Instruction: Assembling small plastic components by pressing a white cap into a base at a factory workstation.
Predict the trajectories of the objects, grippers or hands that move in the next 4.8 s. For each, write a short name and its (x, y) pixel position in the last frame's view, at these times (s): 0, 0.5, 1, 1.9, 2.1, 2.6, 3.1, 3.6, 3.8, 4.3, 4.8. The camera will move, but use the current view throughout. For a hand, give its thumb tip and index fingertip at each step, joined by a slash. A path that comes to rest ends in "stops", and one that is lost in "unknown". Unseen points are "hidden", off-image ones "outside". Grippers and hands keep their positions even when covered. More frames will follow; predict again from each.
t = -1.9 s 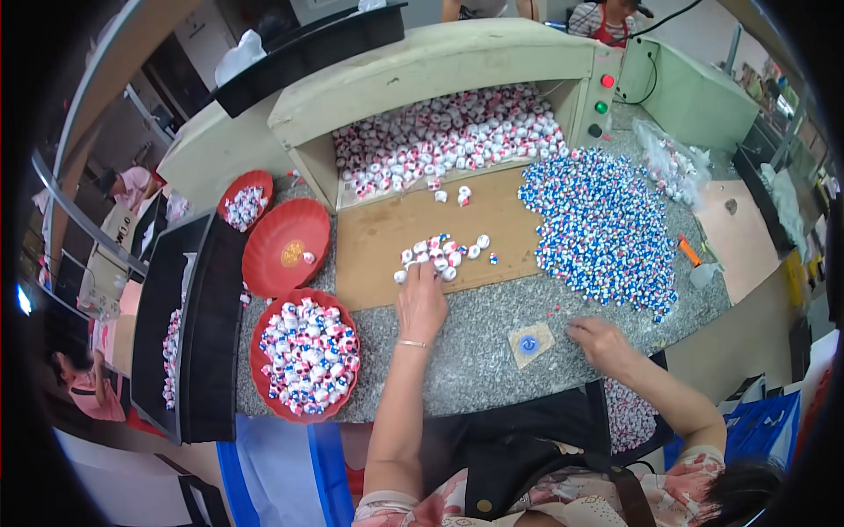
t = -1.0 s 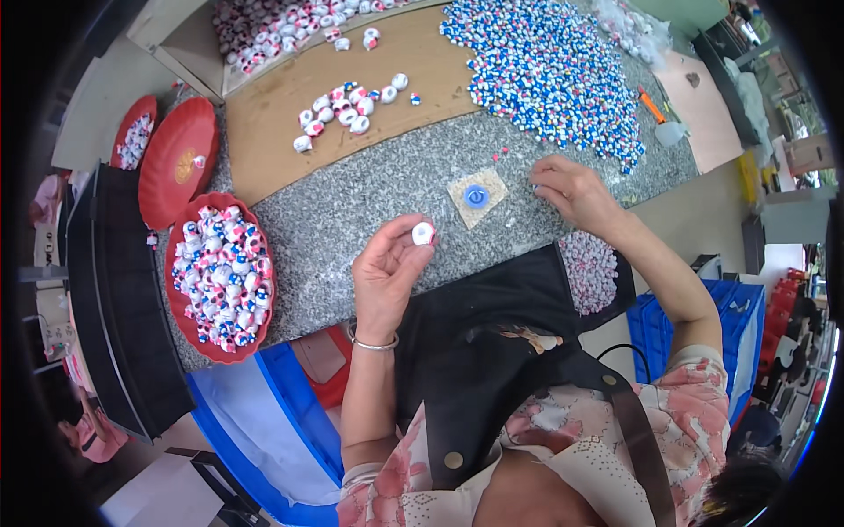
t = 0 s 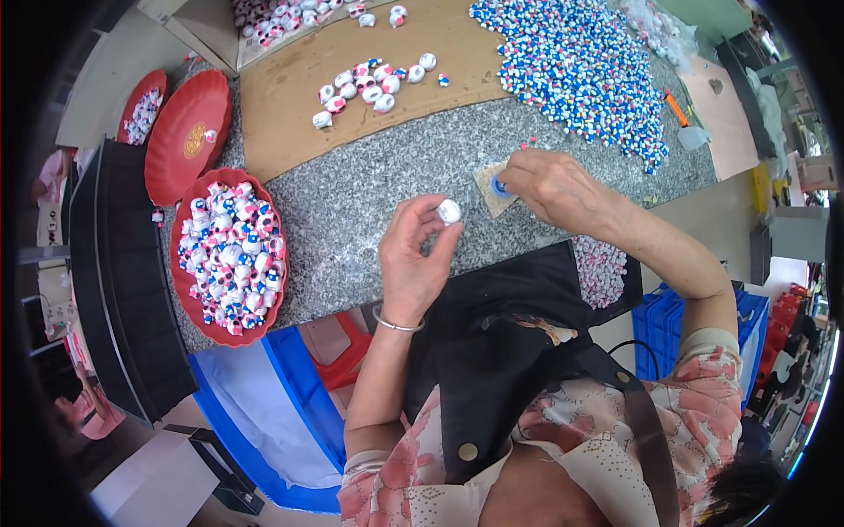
white and pink plastic base: (448, 211) (502, 221) (454, 233) hidden hidden hidden hidden hidden hidden hidden hidden
small blue and white cap: (501, 186) (515, 211) (468, 228) hidden hidden hidden hidden hidden hidden hidden hidden
white and pink plastic base: (322, 120) (322, 120) (322, 120) (328, 119) (381, 156) (456, 200) (440, 208) (462, 208) (477, 210) (504, 229) (345, 222)
small blue and white cap: hidden hidden hidden hidden hidden hidden (505, 185) (502, 183) (506, 187) (512, 225) (356, 211)
left hand: (458, 226)/(444, 198) (499, 234)/(500, 203) (449, 237)/(460, 217) (340, 120)/(324, 114) (390, 164)/(383, 150) (458, 222)/(449, 184) (448, 226)/(433, 192) (466, 223)/(456, 195) (482, 224)/(474, 196) (496, 232)/(510, 216) (352, 232)/(348, 208)
right hand: (521, 188)/(511, 181) (522, 215)/(513, 208) (480, 229)/(469, 217) (473, 95)/(463, 83) (531, 130)/(524, 120) (576, 201)/(575, 194) (528, 193)/(518, 185) (523, 190)/(513, 182) (517, 195)/(509, 186) (519, 231)/(515, 226) (519, 143)/(509, 131)

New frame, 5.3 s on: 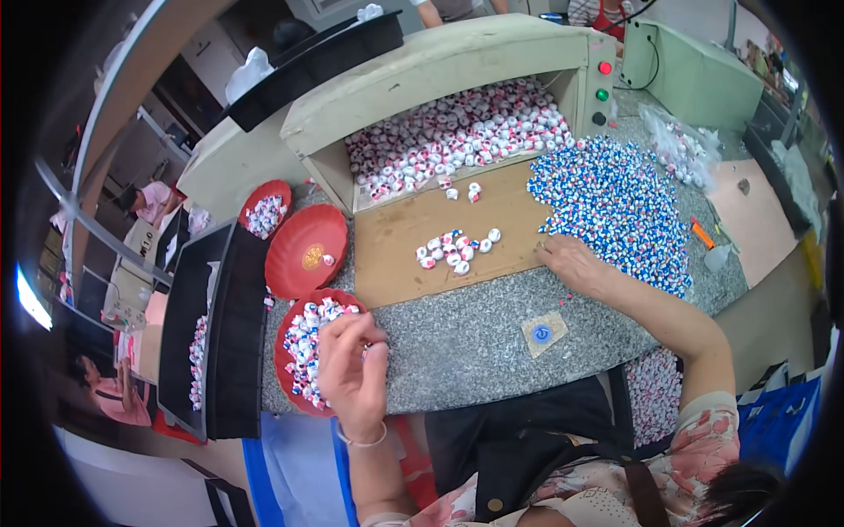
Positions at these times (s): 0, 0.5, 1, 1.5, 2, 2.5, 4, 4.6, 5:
white and pink plastic base: (427, 262) (427, 262) (427, 262) (426, 259) (472, 344) (482, 350) (530, 366) hidden hidden
small blue and white cap: hidden (592, 278) (603, 316) (601, 320) (595, 323) (560, 330) (536, 365) hidden hidden
right hand: (553, 262)/(548, 260) (591, 285)/(587, 278) (603, 320)/(600, 313) (610, 325)/(605, 316) (602, 327)/(600, 321) (570, 333)/(568, 324) (541, 369)/(539, 365) (566, 265)/(564, 259) (579, 266)/(570, 257)

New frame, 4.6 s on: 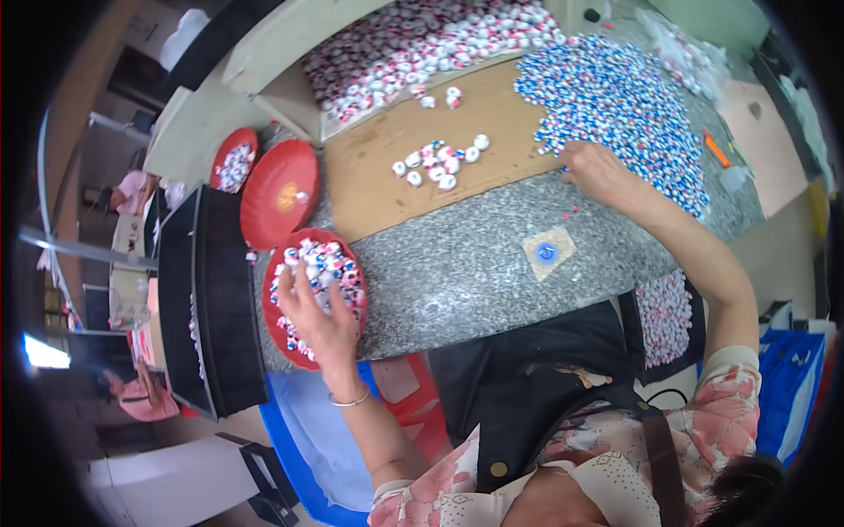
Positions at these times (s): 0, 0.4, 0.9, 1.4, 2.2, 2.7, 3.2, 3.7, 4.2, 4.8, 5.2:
white and pink plastic base: (400, 167) (401, 168) (464, 229) (523, 273) (505, 277) (495, 273) (513, 273) (538, 287) (480, 296) (369, 251) (369, 251)
small blue and white cap: hidden (573, 168) hidden hidden hidden (548, 250) (545, 249) (549, 282) (493, 292) hidden hidden
white and pink plastic base: (447, 182) (447, 182) (447, 182) (447, 182) (447, 182) (447, 182) (447, 182) (447, 182) (447, 182) (448, 179) (455, 231)
left hand: (338, 279)/(316, 256) (398, 173)/(392, 163) (458, 237)/(461, 213) (519, 277)/(526, 259) (507, 292)/(505, 266) (498, 289)/(491, 262) (517, 285)/(506, 261) (536, 296)/(542, 269) (470, 302)/(474, 287) (450, 188)/(447, 175) (459, 240)/(457, 222)
right hand: (569, 173)/(566, 166) (585, 174)/(574, 164) (611, 246)/(606, 237) (610, 241)/(607, 232) (625, 245)/(621, 240) (566, 252)/(565, 251) (557, 253)/(554, 246) (555, 286)/(550, 278) (532, 263)/(525, 257) (556, 154)/(544, 146) (556, 156)/(549, 148)

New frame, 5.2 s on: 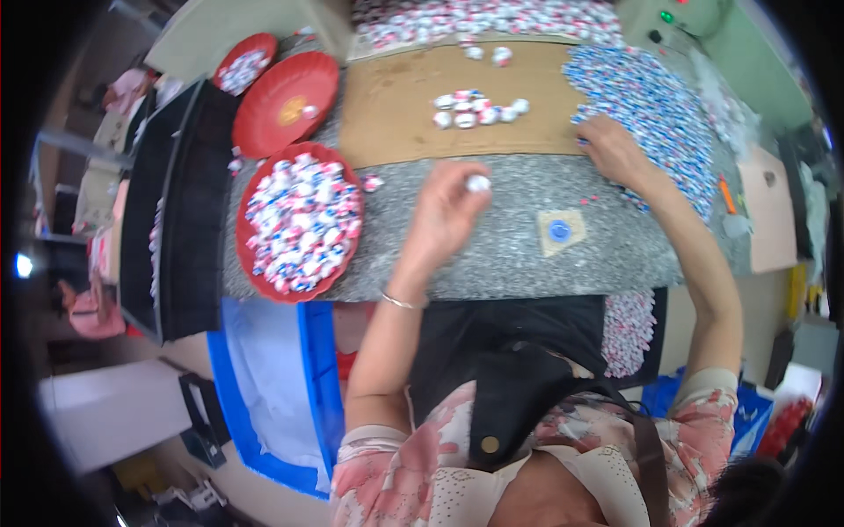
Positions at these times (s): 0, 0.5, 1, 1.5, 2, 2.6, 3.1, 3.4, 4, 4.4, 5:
white and pink plastic base: (477, 183) hidden hidden hidden hidden (431, 218) (501, 241) (492, 236) (513, 236) (529, 237) (545, 269)
small blue and white cap: hidden (610, 175) (635, 247) (641, 248) (626, 247) (610, 236) (569, 231) (556, 230) (556, 230) (563, 232) (553, 271)
left hand: (477, 194)/(480, 175) (387, 194)/(383, 188) (296, 234)/(293, 230) (276, 219)/(272, 203) (376, 182)/(375, 180) (434, 222)/(438, 188) (494, 241)/(508, 222) (485, 239)/(495, 218) (512, 245)/(519, 220) (536, 252)/(531, 222) (544, 277)/(558, 263)
right hand: (585, 145)/(581, 136) (621, 181)/(613, 168) (642, 252)/(637, 239) (648, 253)/(642, 240) (635, 254)/(629, 242) (619, 247)/(616, 237) (582, 240)/(579, 229) (576, 240)/(573, 237) (568, 235)/(567, 230) (569, 238)/(563, 232) (560, 277)/(557, 268)

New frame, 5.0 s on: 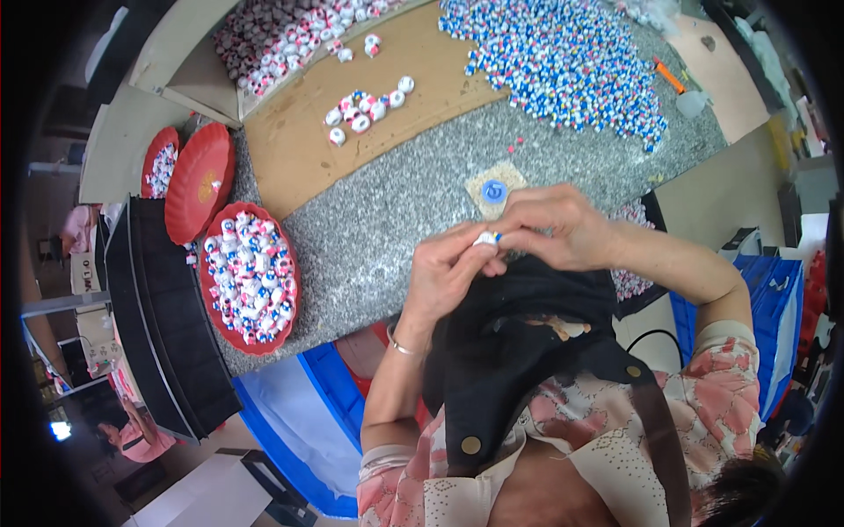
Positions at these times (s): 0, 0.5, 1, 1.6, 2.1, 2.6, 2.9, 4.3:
white and pink plastic base: (484, 240) (258, 263) hidden hidden hidden hidden hidden hidden
white and pink plastic base: (377, 111) (377, 111) (384, 130) (395, 162) (443, 244) (425, 248) (416, 240) (395, 223)
left hand: (490, 246)/(499, 225) (272, 262)/(254, 244) (371, 122)/(371, 103) (394, 170)/(394, 149) (442, 255)/(434, 234) (431, 256)/(418, 227) (425, 253)/(406, 227) (402, 235)/(387, 209)
right hand: (504, 241)/(496, 234) (542, 121)/(538, 111) (538, 132)/(534, 123) (532, 176)/(542, 173) (537, 180)/(543, 178) (546, 184)/(545, 176) (519, 202)/(514, 194) (474, 205)/(480, 199)

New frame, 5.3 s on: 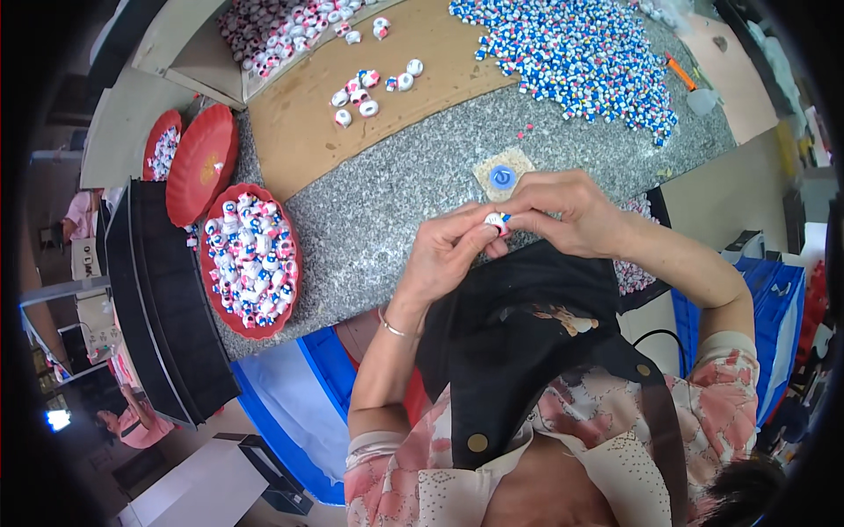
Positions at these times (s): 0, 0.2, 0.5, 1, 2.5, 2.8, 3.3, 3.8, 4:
white and pink plastic base: (496, 223) (487, 235) (300, 246) hidden hidden hidden hidden hidden hidden
small blue and white cap: (506, 217) (496, 230) (303, 233) hidden hidden hidden hidden hidden hidden
white and pink plastic base: (343, 117) (343, 117) (343, 117) (345, 120) (451, 220) (478, 204) (501, 231) (240, 246) hidden
small blue and white cap: hidden hidden hidden hidden (499, 180) (507, 180) (511, 224) (251, 238) hidden
left hand: (495, 230)/(506, 209) (486, 238)/(502, 225) (313, 251)/(299, 227) (346, 128)/(342, 119) (460, 232)/(448, 206) (488, 215)/(472, 191) (499, 233)/(515, 217) (261, 248)/(236, 227) (313, 175)/(304, 161)
right hand: (514, 224)/(503, 216) (502, 232)/(493, 228) (562, 136)/(548, 123) (583, 130)/(571, 118) (526, 181)/(518, 177) (516, 185)/(509, 176) (519, 230)/(509, 223) (533, 98)/(521, 89) (542, 92)/(530, 85)

